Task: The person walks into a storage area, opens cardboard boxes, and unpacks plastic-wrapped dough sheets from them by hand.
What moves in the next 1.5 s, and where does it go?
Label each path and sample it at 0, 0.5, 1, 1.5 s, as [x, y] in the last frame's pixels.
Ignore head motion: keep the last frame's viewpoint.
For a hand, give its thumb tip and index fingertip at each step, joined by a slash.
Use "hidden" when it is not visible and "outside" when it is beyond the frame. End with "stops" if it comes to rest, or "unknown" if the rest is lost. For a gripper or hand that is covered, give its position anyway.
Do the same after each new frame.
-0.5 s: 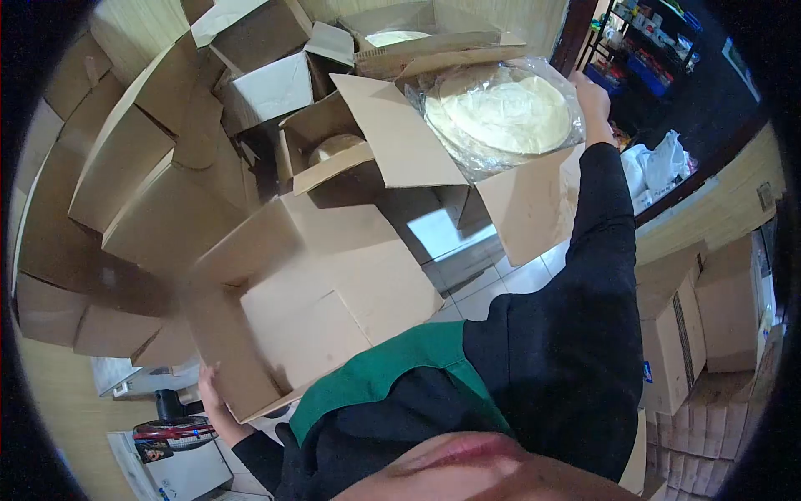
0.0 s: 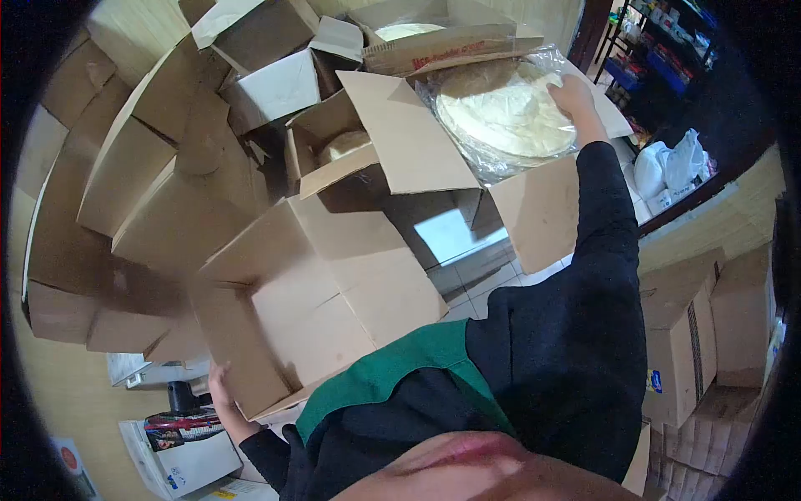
right hand: [545, 83]/[563, 86] [544, 68]/[554, 64] [540, 66]/[553, 56] [487, 113]/[509, 86]

